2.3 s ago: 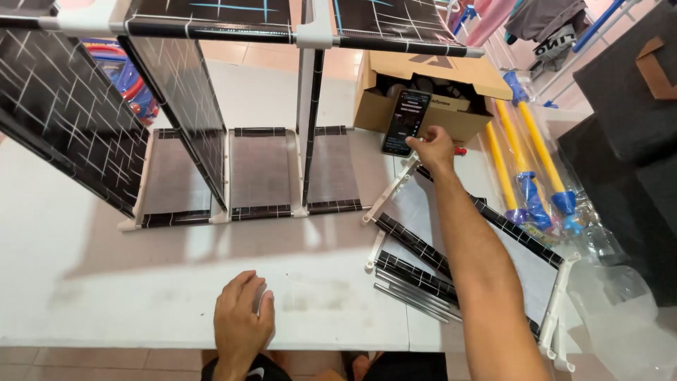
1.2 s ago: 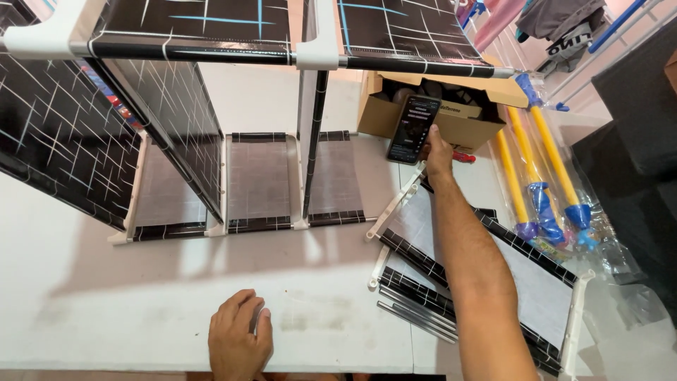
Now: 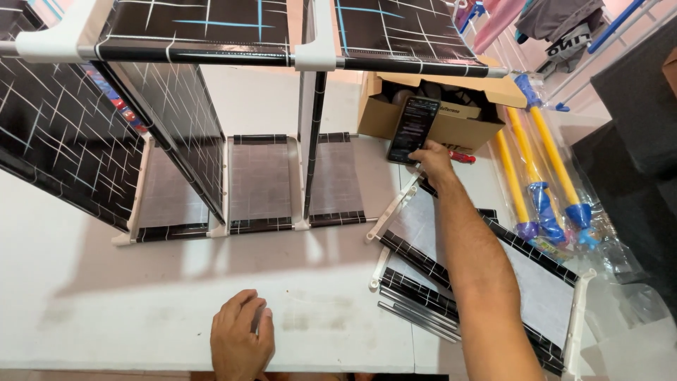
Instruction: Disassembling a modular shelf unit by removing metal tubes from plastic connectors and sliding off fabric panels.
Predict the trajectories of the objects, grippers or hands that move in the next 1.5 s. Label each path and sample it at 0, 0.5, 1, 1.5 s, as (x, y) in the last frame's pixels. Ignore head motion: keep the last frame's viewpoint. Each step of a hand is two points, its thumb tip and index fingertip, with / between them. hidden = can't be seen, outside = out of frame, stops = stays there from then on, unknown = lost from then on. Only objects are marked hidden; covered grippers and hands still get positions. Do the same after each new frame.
right hand: (410, 157)/(412, 148) (410, 154)/(411, 145) (414, 137)/(412, 144) (409, 155)/(412, 148)

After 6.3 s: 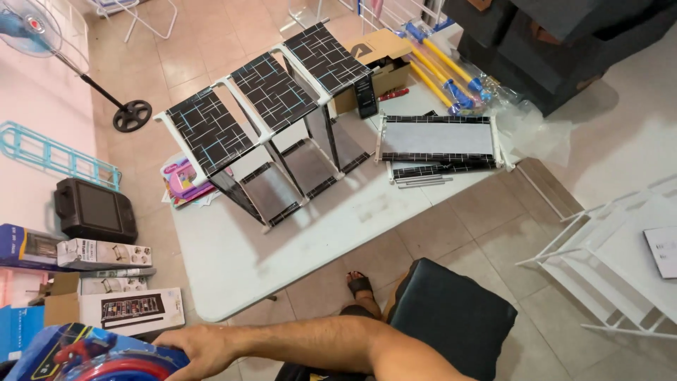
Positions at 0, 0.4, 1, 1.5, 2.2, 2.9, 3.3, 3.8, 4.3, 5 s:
Spider-Man drawing board pack: (100, 360) outside outside hidden hidden hidden hidden hidden hidden hidden
right hand: (162, 379)/(150, 355) outside outside outside unknown

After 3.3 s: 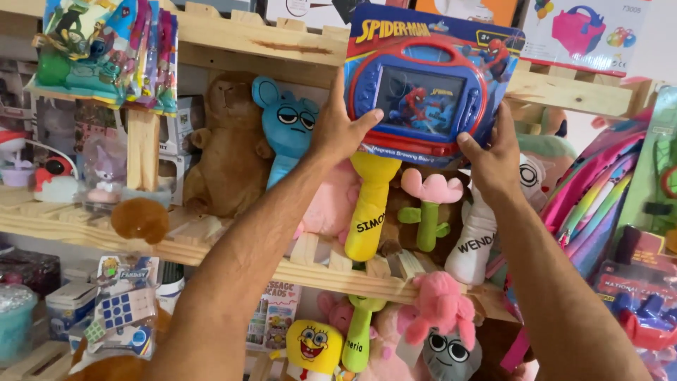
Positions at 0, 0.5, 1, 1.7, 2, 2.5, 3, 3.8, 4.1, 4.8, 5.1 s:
Spider-Man drawing board pack: (425, 90) (429, 87) (428, 80) (440, 89) (437, 101) (441, 118) hidden hidden hidden hidden hidden
left hand: (380, 109)/(345, 67) (384, 101)/(360, 73) (387, 89)/(358, 64) (391, 99)/(342, 64) (385, 109)/(346, 69) (438, 135)/(458, 82) outside outside outside outside outside
right hand: (463, 135)/(486, 99) (469, 119)/(475, 103) (475, 110)/(479, 100) (478, 115)/(491, 95) (474, 122)/(478, 110) (477, 200)/(522, 155) outside outside outside outside outside

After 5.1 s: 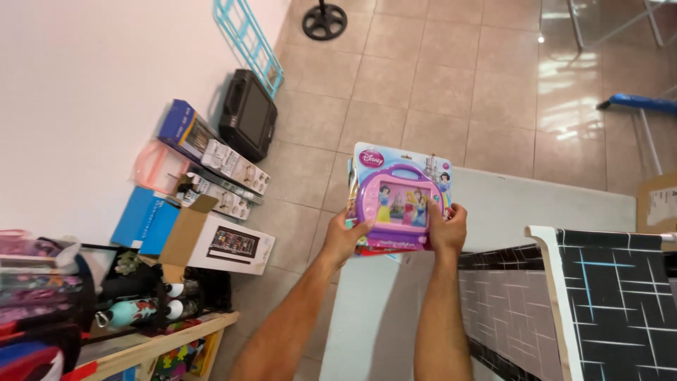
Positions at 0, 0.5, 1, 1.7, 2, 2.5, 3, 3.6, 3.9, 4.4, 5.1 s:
Disney princess drawing board pack: (400, 201) (324, 223) (281, 262) outside outside (143, 312) (129, 294) outside outside hidden hidden
Mickey Mouse drawing board pack: hidden (358, 151) (322, 184) (38, 220) outside (204, 198) (202, 192) outside hidden hidden hidden
scribbled paper sheet: hidden (326, 123) (293, 174) (244, 163) (205, 154) (99, 131) (298, 201) (272, 142) (247, 30) outside outside
left hand: (378, 223)/(369, 211) (293, 283)/(252, 240) (234, 352)/(191, 318) outside unknown
right hand: (428, 204)/(448, 206) (374, 224)/(368, 187) (366, 213)/(334, 195) (189, 238)/(130, 226) (128, 260)/(120, 116) (209, 92)/outside (207, 138)/(186, 133) outside/(162, 1) outside outside outside

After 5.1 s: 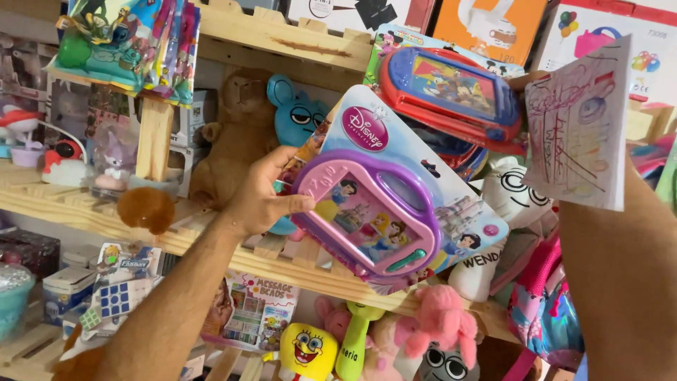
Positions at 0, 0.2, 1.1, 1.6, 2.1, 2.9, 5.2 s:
Disney princess drawing board pack: (383, 201) (386, 167) (413, 106) (427, 153) hidden hidden hidden
scribbled paper sheet: (580, 125) (523, 171) (488, 177) (469, 330) outside hidden hidden
left hand: (322, 208)/(318, 157) (314, 180)/(303, 139) (386, 111)/(362, 75) outside/(419, 332) outside outside unknown
right hand: (505, 96)/(517, 102) (500, 107)/(515, 114) (455, 87)/(433, 59) (533, 219)/(536, 224) unknown

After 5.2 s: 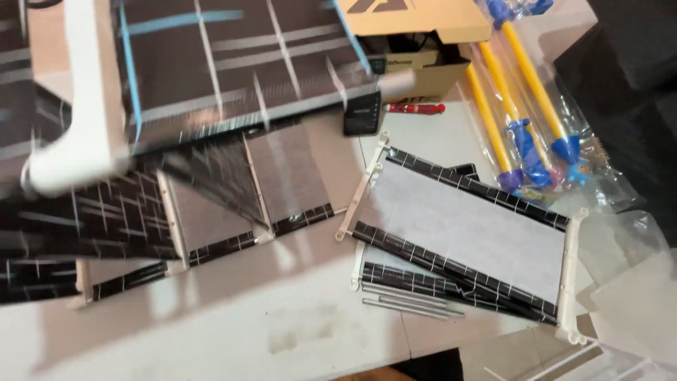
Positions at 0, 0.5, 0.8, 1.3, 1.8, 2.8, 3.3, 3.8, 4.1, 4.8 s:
black patterned modular shelf unit: (180, 143) (180, 143) (180, 143) (180, 143) (87, 194) (76, 226) (73, 237) (74, 216) (95, 220) (109, 227)
small grey fabric panel with black edges: (291, 178) (291, 178) (291, 178) (291, 178) (291, 178) (277, 284) (302, 314) (408, 357) (504, 245) (456, 234)

